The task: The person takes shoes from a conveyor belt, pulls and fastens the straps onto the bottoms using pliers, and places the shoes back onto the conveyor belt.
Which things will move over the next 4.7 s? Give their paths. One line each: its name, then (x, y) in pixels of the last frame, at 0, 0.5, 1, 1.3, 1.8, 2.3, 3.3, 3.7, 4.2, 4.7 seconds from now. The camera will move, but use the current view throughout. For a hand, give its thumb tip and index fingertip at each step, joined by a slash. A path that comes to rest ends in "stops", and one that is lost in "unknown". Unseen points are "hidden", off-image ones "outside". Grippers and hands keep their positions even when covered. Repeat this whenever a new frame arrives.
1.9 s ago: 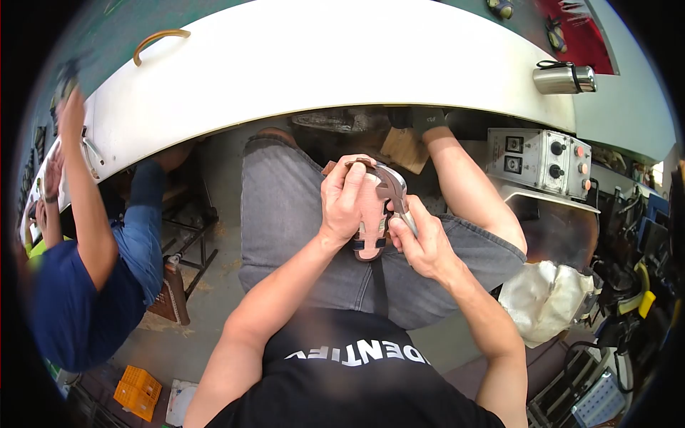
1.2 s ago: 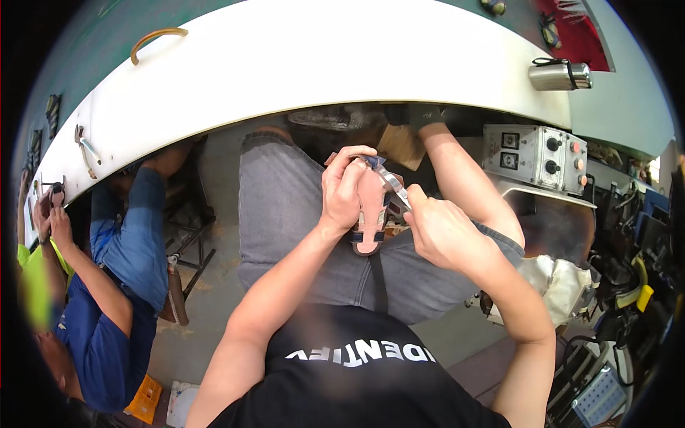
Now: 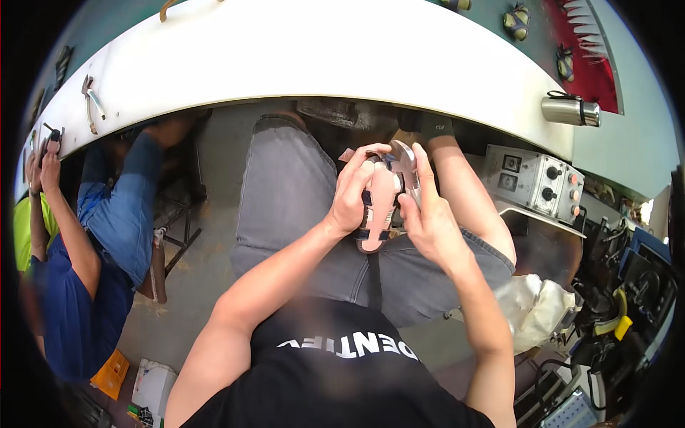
metal lasting pliers: (408, 178) (406, 196) (406, 191) (403, 196) (412, 195) (400, 191) (395, 168) (441, 197) (436, 191) (424, 189)
navy-strapped sandal on green last: (377, 203) (380, 209) (380, 207) (380, 208) (381, 207) (379, 204) (378, 205) (374, 202) outside outside
left hand: (374, 166)/(386, 152) (389, 179)/(393, 158) (369, 154)/(394, 158) (374, 156)/(396, 163) (381, 154)/(397, 162) (377, 151)/(391, 158) (370, 150)/(387, 156) (396, 208)/(373, 152) outside outside
right hand: (408, 198)/(423, 146) (412, 218)/(412, 158) (408, 217)/(413, 167) (419, 229)/(414, 180) (415, 226)/(422, 169) (416, 225)/(412, 167) (400, 197)/(399, 138) (434, 200)/(456, 180) (432, 198)/(452, 174) (418, 201)/(435, 169)

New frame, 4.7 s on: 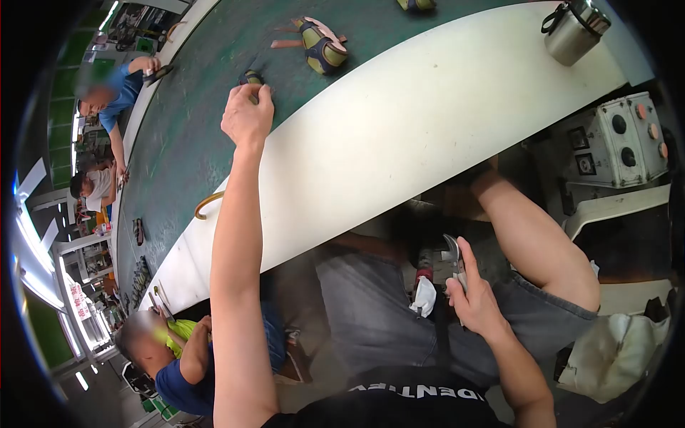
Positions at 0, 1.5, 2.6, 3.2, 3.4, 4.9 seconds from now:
metal lasting pliers: (457, 267) (442, 294) (428, 313) (438, 319) (434, 321) (446, 315)
navy-strapped sandal on green last: (252, 86) (222, 134) stops
navy-strapped sandal on green last: (322, 46) (385, 284) (389, 307) (401, 305) (394, 304) (410, 307)
left hand: (268, 88)/(260, 88) (349, 305)/(371, 260) (341, 273)/(366, 273) (363, 270)/(378, 268) (363, 274)/(378, 269) (394, 271)/(408, 263)
right hand: (453, 283)/(464, 239) (410, 321)/(431, 280) (416, 334)/(418, 302) (422, 327)/(429, 315) (419, 331)/(426, 317) (429, 329)/(439, 308)

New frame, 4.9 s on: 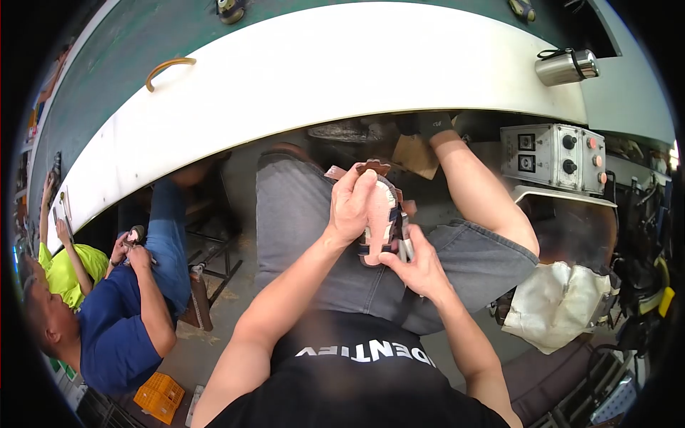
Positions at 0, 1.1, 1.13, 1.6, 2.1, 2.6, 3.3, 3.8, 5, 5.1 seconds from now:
metal lasting pliers: (406, 238) (413, 204) (414, 204) (410, 208) (413, 212) (406, 200) (380, 183) (400, 192) (392, 201) (386, 199)
left hand: (371, 173)/(384, 170) (370, 175)/(383, 170) (370, 175)/(383, 170) (373, 175)/(384, 173) (374, 175)/(385, 172) (370, 177)/(386, 170) (361, 172)/(374, 165) (357, 184)/(372, 169) (351, 176)/(376, 171) (351, 176)/(376, 169)
right hand: (386, 252)/(398, 230) (411, 215)/(400, 209) (410, 214)/(399, 208) (402, 222)/(398, 214) (412, 231)/(410, 218) (421, 226)/(426, 214) (396, 215)/(383, 164) (403, 215)/(407, 158) (408, 224)/(389, 172) (412, 225)/(384, 176)

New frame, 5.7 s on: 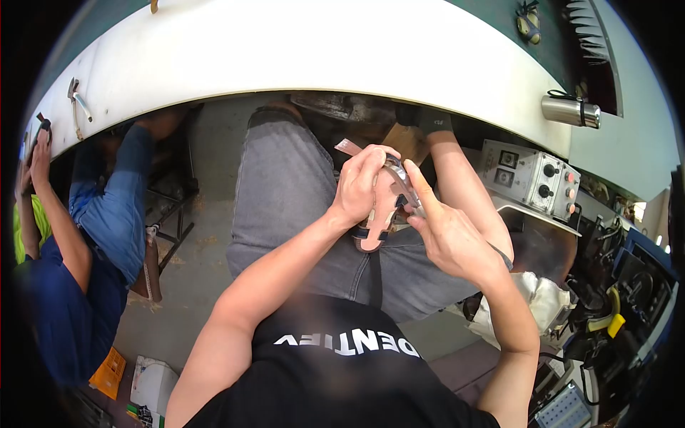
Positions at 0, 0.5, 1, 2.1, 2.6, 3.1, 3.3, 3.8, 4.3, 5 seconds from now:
metal lasting pliers: (406, 187) (406, 189) (426, 207) (392, 165) (412, 160) (436, 191) (435, 181) (422, 177) (415, 179) (440, 178)
navy-strapped sandal on green last: (380, 203) (379, 204) (380, 203) (377, 202) (380, 198) (377, 181) (315, 1) outside outside outside
navy-strapped sandal on green last: hidden hidden hidden hidden hidden outside outside outside outside (422, 65)
left hand: (379, 152)/(395, 158) (377, 152)/(394, 159) (380, 151)/(393, 158) (370, 145)/(388, 153) (378, 150)/(388, 153) (407, 182)/(398, 146) outside outside outside (388, 34)/(423, 55)
right hand: (419, 222)/(416, 162) (422, 219)/(415, 166) (436, 227)/(430, 170) (407, 189)/(393, 145) (414, 185)/(420, 130) (432, 191)/(452, 174) (430, 184)/(449, 162) (414, 191)/(435, 161) (405, 190)/(423, 160) (422, 186)/(428, 179)

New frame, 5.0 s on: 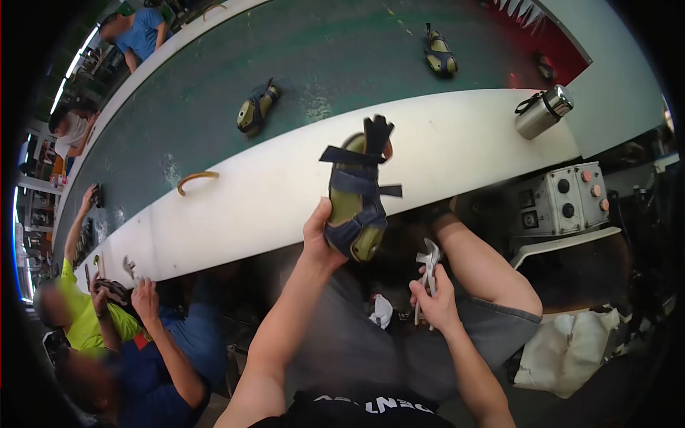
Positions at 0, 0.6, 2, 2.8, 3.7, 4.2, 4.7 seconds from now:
metal lasting pliers: (429, 270) (426, 249) (445, 218) (402, 320) (406, 328) (393, 327) (404, 335)
navy-strapped sandal on green last: (356, 195) (375, 289) (372, 287) (373, 307) (381, 305) (369, 306) (382, 308)
left hand: (313, 193)/(357, 185) (352, 292)/(390, 291) (360, 300)/(371, 269) (348, 270)/(377, 264) (357, 268)/(374, 270) (351, 270)/(363, 274) (359, 268)/(375, 276)
right hand: (413, 283)/(420, 274) (409, 273)/(419, 255) (417, 239)/(429, 227) (380, 340)/(397, 310) (383, 322)/(393, 308) (372, 326)/(384, 320) (387, 324)/(393, 314)

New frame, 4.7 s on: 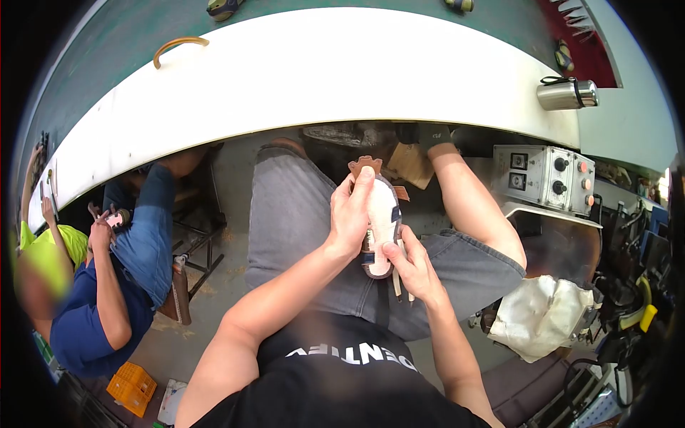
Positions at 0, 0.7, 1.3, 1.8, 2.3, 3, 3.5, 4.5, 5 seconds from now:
metal lasting pliers: (399, 257) (395, 252) (395, 253) (426, 216) (414, 210) (415, 223) (397, 203) (389, 196) (400, 215)
left hand: (366, 167)/(379, 181) (372, 170)/(384, 183) (372, 178)/(384, 179) (376, 183)/(387, 174) (375, 182)/(383, 175) (378, 182)/(387, 177) (372, 184)/(384, 175) (365, 182)/(377, 172) (369, 189)/(381, 169)
right hand: (384, 241)/(386, 231) (376, 245)/(384, 235) (379, 246)/(385, 236) (418, 231)/(414, 218) (409, 219)/(399, 216) (410, 237)/(413, 226) (421, 239)/(419, 221) (395, 213)/(403, 161) (401, 232)/(403, 173)

